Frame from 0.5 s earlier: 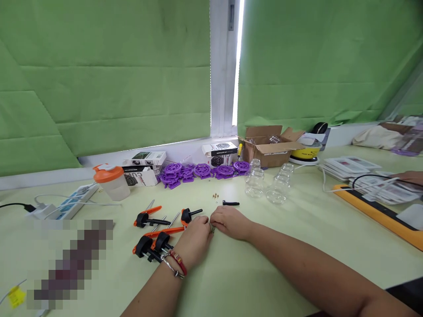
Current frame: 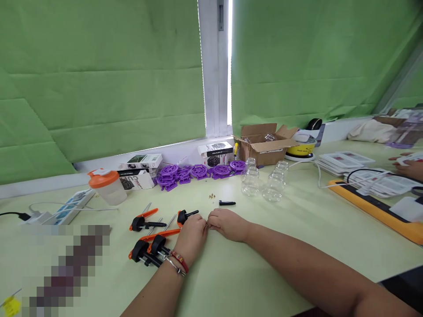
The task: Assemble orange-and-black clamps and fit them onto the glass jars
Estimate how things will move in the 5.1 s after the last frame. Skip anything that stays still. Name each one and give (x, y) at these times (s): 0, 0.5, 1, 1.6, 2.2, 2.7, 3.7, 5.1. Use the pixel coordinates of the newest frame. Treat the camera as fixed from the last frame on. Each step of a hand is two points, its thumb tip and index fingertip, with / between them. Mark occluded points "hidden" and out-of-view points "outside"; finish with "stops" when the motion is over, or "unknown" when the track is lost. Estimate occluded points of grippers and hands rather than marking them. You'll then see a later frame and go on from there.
orange-and-black clamp: (183, 217) (183, 217) (183, 217) (183, 217) (183, 219) (196, 220) (200, 218) (202, 236)
left hand: (207, 224)/(208, 233) (208, 225)/(210, 223) (209, 225)/(210, 223) (209, 226)/(210, 224) (185, 218)/(179, 212) (188, 222)/(185, 219) (210, 221)/(201, 226) (206, 218)/(213, 242)
right hand: (210, 228)/(211, 230) (229, 195)/(228, 198) (227, 198)/(224, 200) (225, 203)/(223, 201) (222, 204)/(221, 200) (206, 216)/(206, 224) (209, 219)/(212, 217) (210, 228)/(210, 230)

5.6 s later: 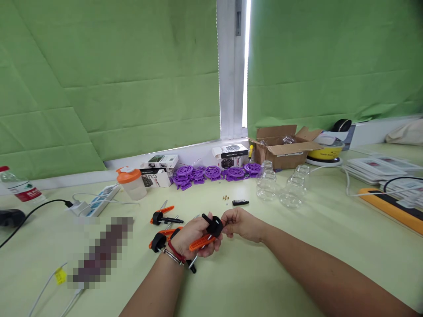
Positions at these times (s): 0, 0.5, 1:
orange-and-black clamp: (212, 231) (196, 209) (200, 207)
left hand: (211, 210)/(220, 236) (192, 199)/(199, 203) (197, 201)/(200, 199)
right hand: (223, 233)/(224, 229) (215, 209)/(212, 209) (211, 194)/(209, 201)

